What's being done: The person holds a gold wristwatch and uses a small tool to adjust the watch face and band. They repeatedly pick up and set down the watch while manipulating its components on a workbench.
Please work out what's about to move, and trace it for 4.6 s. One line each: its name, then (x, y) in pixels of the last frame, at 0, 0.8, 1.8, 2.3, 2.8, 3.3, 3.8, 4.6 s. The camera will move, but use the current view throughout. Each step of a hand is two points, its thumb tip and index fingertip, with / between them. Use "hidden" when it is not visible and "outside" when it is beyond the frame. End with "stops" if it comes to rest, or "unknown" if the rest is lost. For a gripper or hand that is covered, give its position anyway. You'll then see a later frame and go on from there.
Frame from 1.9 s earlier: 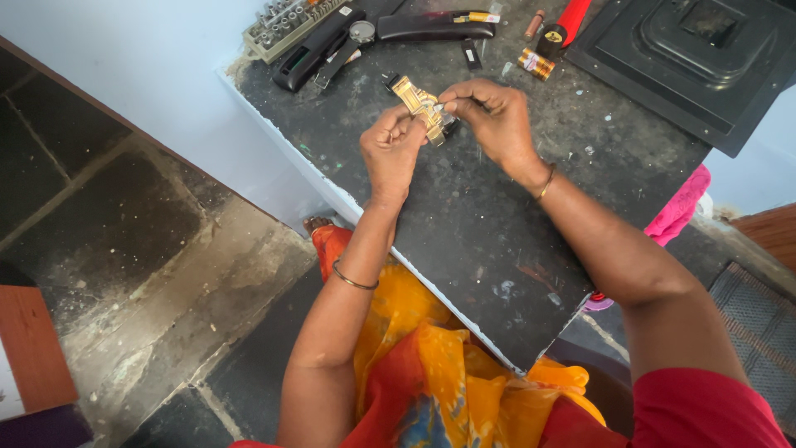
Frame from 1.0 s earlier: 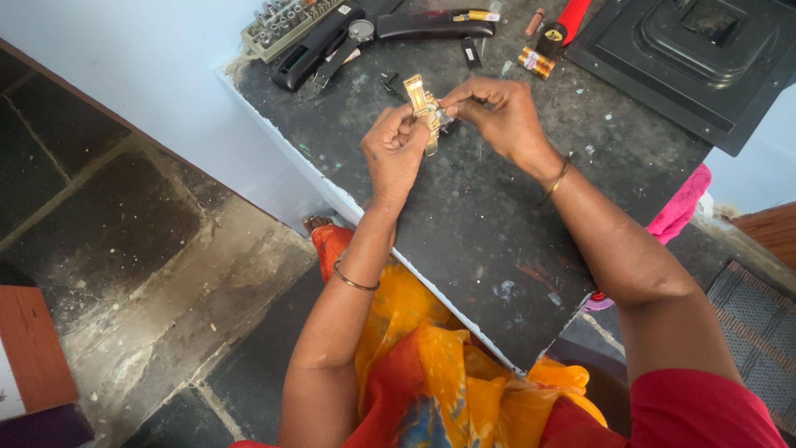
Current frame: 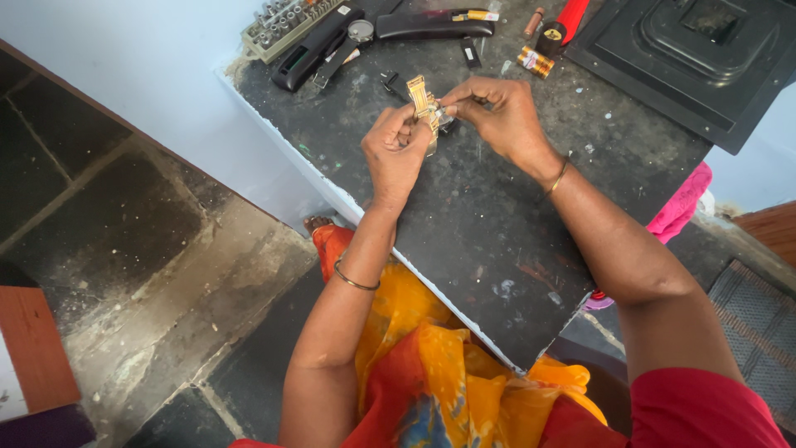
gold wristwatch: (427, 109) (426, 109) (417, 106) (415, 103) (412, 101) (411, 100) (404, 100) (427, 104)
small metal screwdriver bit: (444, 108) (445, 108) (443, 100) (439, 103) (438, 105) (440, 104) (471, 127) hidden
left hand: (427, 121)/(425, 104) (427, 121)/(425, 103) (415, 115)/(415, 101) (415, 112)/(416, 100) (414, 111)/(415, 99) (413, 112)/(413, 100) (405, 110)/(406, 104) (430, 112)/(427, 102)
right hand: (452, 106)/(446, 100) (452, 104)/(445, 99) (452, 102)/(450, 93) (441, 111)/(451, 104) (445, 107)/(443, 98) (445, 109)/(444, 95) (481, 124)/(475, 122) (435, 119)/(435, 115)

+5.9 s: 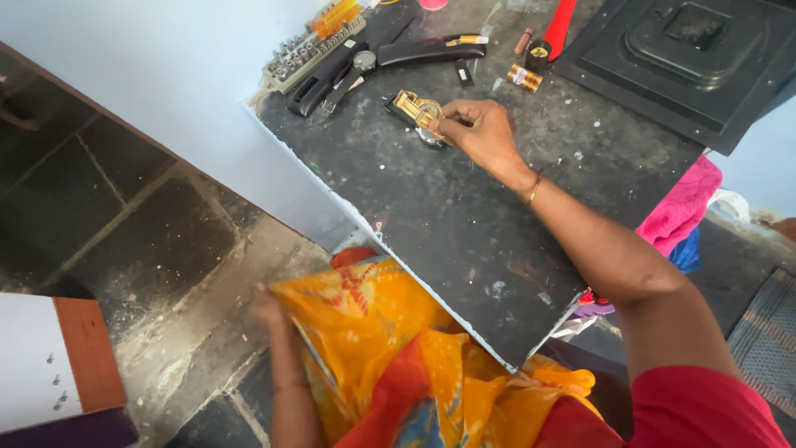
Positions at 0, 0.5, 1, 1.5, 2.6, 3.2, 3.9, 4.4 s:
gold wristwatch: (425, 115) (425, 112) (427, 108) (430, 109) (430, 99) (430, 101) (441, 87) (435, 101)
left hand: (257, 272)/(272, 288) (241, 181)/(257, 181) (350, 307)/(351, 311) (254, 259)/(256, 267) (298, 37)/(297, 32) (295, 35)/(291, 39) (297, 16)/(295, 21) (420, 129)/(422, 120)
right hand: (435, 124)/(435, 125) (435, 123)/(434, 124) (436, 119)/(434, 117) (438, 118)/(437, 117) (441, 111)/(439, 107) (437, 113)/(439, 106) (450, 97)/(448, 98) (440, 111)/(438, 111)

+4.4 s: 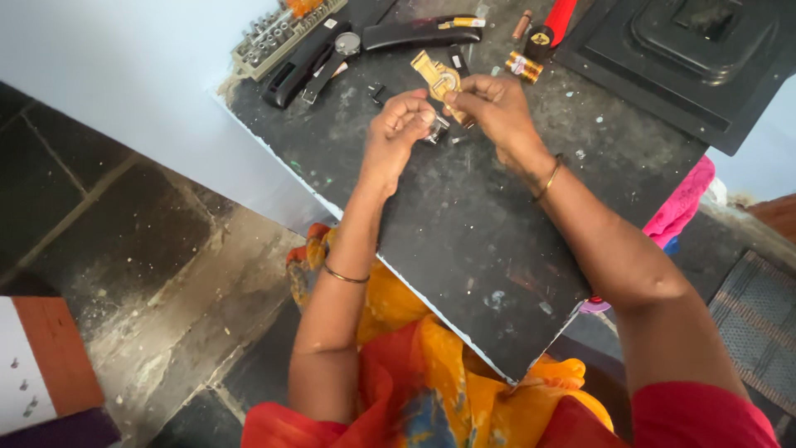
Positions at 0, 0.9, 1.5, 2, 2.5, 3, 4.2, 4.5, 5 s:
gold wristwatch: (444, 85) (433, 101) (425, 103) (415, 100) (422, 101) (434, 106) (428, 102) stops
right hand: (450, 96)/(447, 96) (441, 109)/(439, 107) (432, 119)/(438, 105) (457, 158)/(453, 144) (462, 124)/(454, 123) (466, 86)/(464, 89) (455, 107)/(448, 99) (453, 108)/(449, 98) (446, 106)/(445, 97)

